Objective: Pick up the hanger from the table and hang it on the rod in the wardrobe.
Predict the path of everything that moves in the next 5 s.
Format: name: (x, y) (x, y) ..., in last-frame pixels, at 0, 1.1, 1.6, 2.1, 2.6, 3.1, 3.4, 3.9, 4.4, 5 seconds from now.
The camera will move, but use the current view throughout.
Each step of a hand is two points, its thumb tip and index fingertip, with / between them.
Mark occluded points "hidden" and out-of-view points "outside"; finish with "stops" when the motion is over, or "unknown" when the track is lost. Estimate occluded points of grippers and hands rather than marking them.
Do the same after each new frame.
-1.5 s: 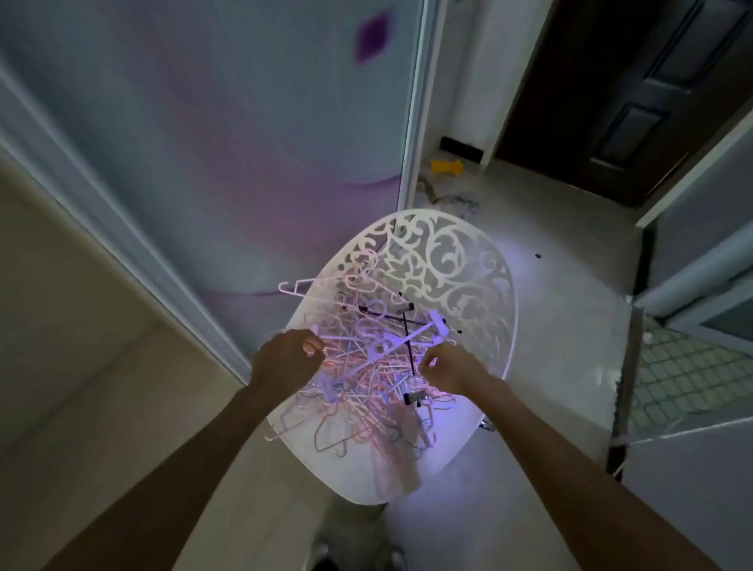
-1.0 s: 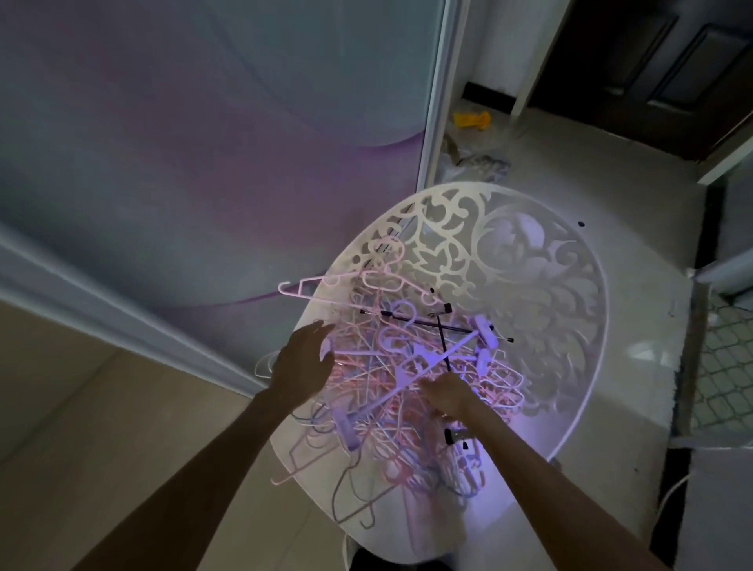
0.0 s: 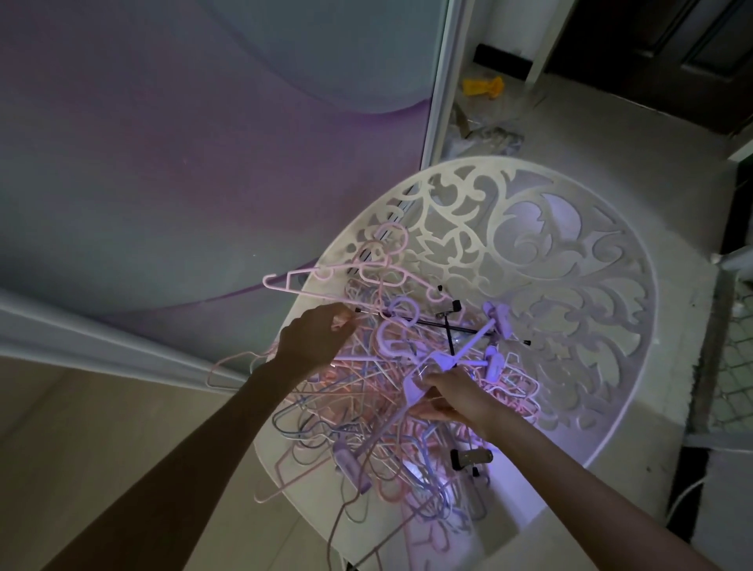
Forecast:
purple clip hanger: (421, 386) (366, 366) (334, 350) (315, 361) (348, 343) (279, 438) hidden hidden hidden hidden
black metal clip hanger: (454, 367) (463, 383) (462, 371) (470, 380) (513, 384) (528, 387) outside hidden hidden hidden
thin pink wire hanger: hidden (311, 431) (288, 337) (275, 358) (286, 352) (193, 466) hidden hidden hidden hidden
left hand: (357, 313)/(350, 316) (303, 337)/(314, 355) (285, 282)/(297, 313) (251, 301)/(271, 329) (287, 277)/(305, 309) (185, 347)/(193, 413) unknown
right hand: (419, 382)/(418, 390) (461, 392)/(453, 393) (461, 382)/(451, 382) (470, 393)/(460, 394) (519, 398)/(520, 416) (563, 437)/(588, 448) outside unknown

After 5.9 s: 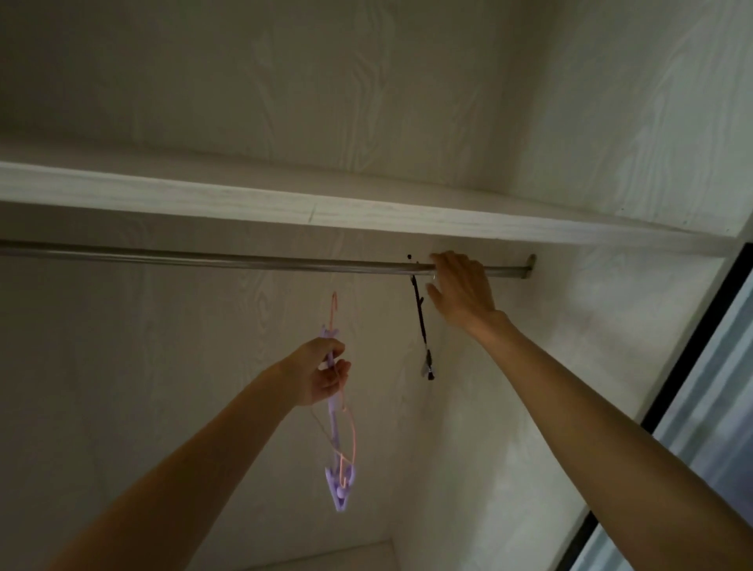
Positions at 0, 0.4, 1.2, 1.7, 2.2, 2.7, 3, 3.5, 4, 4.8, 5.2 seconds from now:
purple clip hanger: (333, 410) (342, 398) (423, 429) (425, 439) (430, 452) (455, 435) (491, 363) (463, 329) (449, 321) (524, 344) (524, 344)
black metal clip hanger: (421, 320) (452, 313) (517, 325) stops
thin pink wire hanger: (344, 421) (345, 420) (366, 436) (362, 459) (335, 474) (295, 457) (332, 423) (349, 404) (360, 393) (377, 367) (438, 405)
left hand: (347, 349)/(342, 355) (351, 353)/(347, 358) (393, 388)/(400, 383) (360, 402)/(364, 384) (335, 429)/(341, 435) (317, 413)/(325, 422) (338, 381)/(344, 388) (368, 358)/(374, 363) (382, 351)/(390, 357) (354, 341)/(367, 345) (403, 312)/(406, 298)
right hand: (430, 279)/(433, 254) (480, 281)/(468, 269) (399, 396)/(391, 424) (403, 436)/(405, 427) (449, 446)/(430, 420) (438, 417)/(434, 422) (467, 345)/(468, 367) (446, 321)/(456, 342) (448, 288)/(450, 255) (427, 365)/(407, 332) (441, 350)/(435, 370)

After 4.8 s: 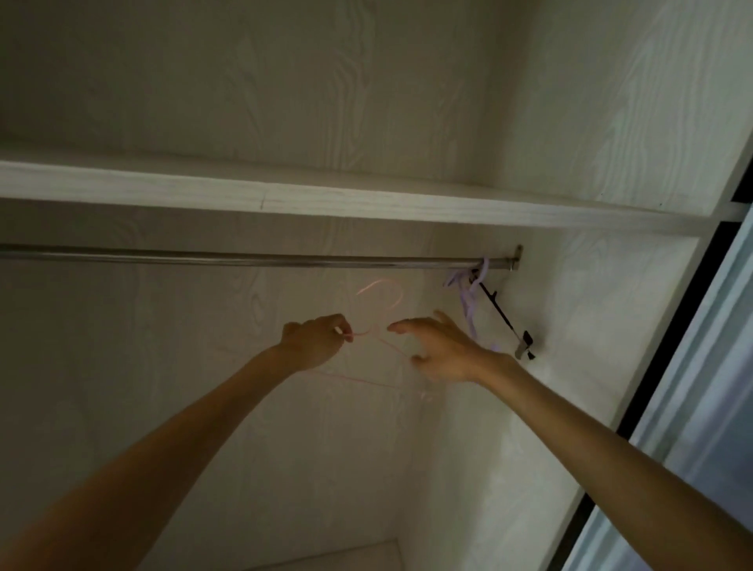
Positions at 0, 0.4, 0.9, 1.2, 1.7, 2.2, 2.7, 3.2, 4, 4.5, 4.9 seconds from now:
purple clip hanger: (467, 306) (467, 306) (467, 306) (467, 306) (467, 306) (485, 316) (500, 312) (505, 316) stops
black metal clip hanger: (499, 310) (499, 310) (499, 310) (499, 310) (499, 310) (504, 312) (507, 312) (514, 317) stops
thin pink wire hanger: (359, 359) (414, 392) (439, 367) (435, 357) (417, 358) (485, 362) (485, 357) (490, 366) stops
left hand: (337, 334)/(351, 338) (381, 303)/(387, 290) (362, 305)/(360, 247) (355, 311)/(360, 246) (389, 263)/(399, 240) (404, 258)/(417, 249) (405, 282)/(420, 246) (450, 469)/(460, 448) outside outside outside
right hand: (410, 356)/(390, 324) (421, 340)/(414, 360) (443, 308)/(443, 312) (434, 304)/(434, 311) (432, 280)/(426, 257) (492, 270)/(493, 257) (498, 285)/(497, 259) (537, 519)/(516, 511) outside outside outside

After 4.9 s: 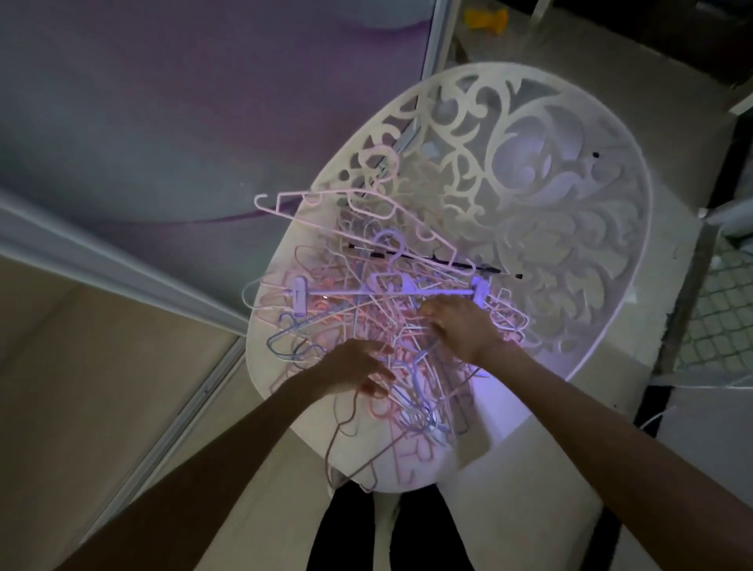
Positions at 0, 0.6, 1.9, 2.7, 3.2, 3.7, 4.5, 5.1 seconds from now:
pink plastic hanger: (362, 220) (362, 220) (362, 220) (373, 224) (374, 196) (69, 288) hidden hidden
thin pink wire hanger: (371, 430) (342, 388) (329, 315) (245, 378) (133, 532) hidden hidden hidden
purple clip hanger: (391, 290) (391, 290) (387, 305) (345, 296) (296, 347) hidden hidden hidden
left hand: (383, 376)/(385, 360) (368, 303)/(380, 308) (334, 244)/(337, 272) (302, 296)/(312, 317) (226, 372)/(237, 407) unknown
right hand: (438, 324)/(425, 313) (449, 327)/(433, 327) (430, 289)/(408, 274) (389, 200)/(391, 207) (432, 185)/(413, 184) unknown

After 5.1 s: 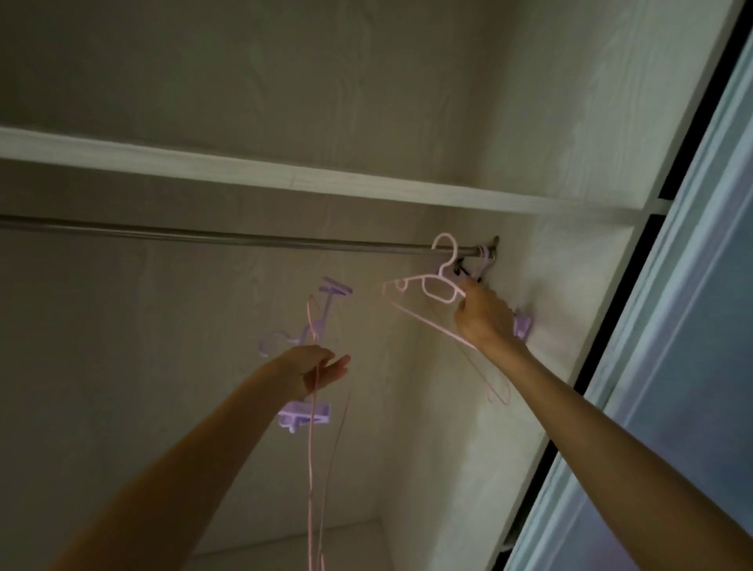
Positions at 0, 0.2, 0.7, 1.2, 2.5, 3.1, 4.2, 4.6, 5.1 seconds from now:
pink plastic hanger: (441, 300) (432, 285) (421, 309) (471, 302) (475, 310) stops
thin pink wire hanger: (324, 453) (327, 429) (313, 410) (319, 404) (414, 377) (446, 347) (461, 352) (464, 346) (464, 346)
purple clip hanger: (313, 347) (323, 331) (329, 324) (338, 325) (299, 351) (325, 322) (350, 331) (360, 395) (406, 358)
left hand: (333, 359)/(332, 356) (340, 345)/(335, 343) (339, 338)/(336, 335) (348, 335)/(344, 333) (320, 358)/(320, 366) (339, 330)/(330, 343) (357, 340)/(344, 342) (342, 390)/(336, 395) (377, 348)/(376, 333)
right hand: (466, 293)/(457, 276) (452, 279)/(447, 264) (423, 258)/(430, 234) (474, 272)/(477, 241) (425, 336)/(422, 340) (436, 302)/(436, 306) (445, 264)/(443, 252) (388, 384)/(386, 344) (415, 350)/(419, 362)

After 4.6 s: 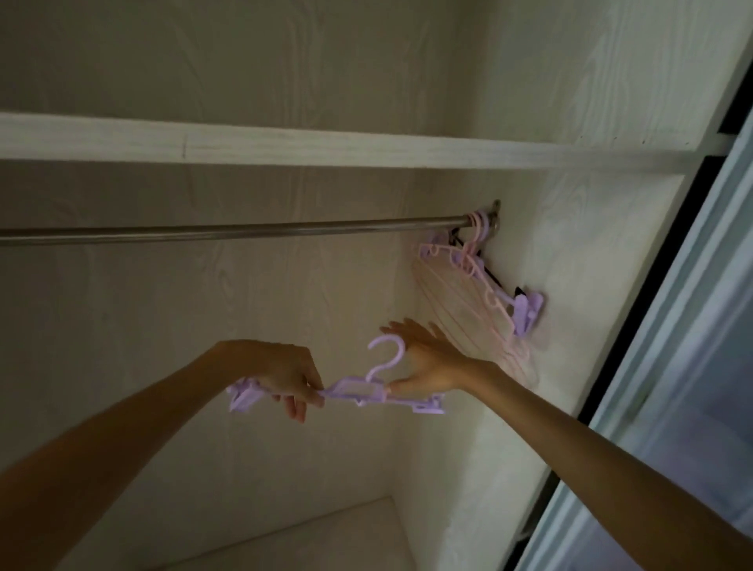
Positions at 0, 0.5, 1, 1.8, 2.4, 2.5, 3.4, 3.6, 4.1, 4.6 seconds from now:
purple clip hanger: (353, 394) (401, 351) (434, 273) (423, 276) (458, 278) (456, 278) (462, 283) (462, 283) hidden hidden
left hand: (326, 401)/(320, 407) (363, 350)/(362, 329) (338, 249)/(349, 205) (344, 254)/(351, 203) (340, 262)/(346, 207) (345, 270)/(351, 215) outside outside outside outside
right hand: (380, 388)/(376, 338) (409, 348)/(414, 363) (430, 270)/(435, 260) (431, 253)/(437, 226) (459, 247)/(469, 207) (466, 255)/(471, 225) outside outside outside outside

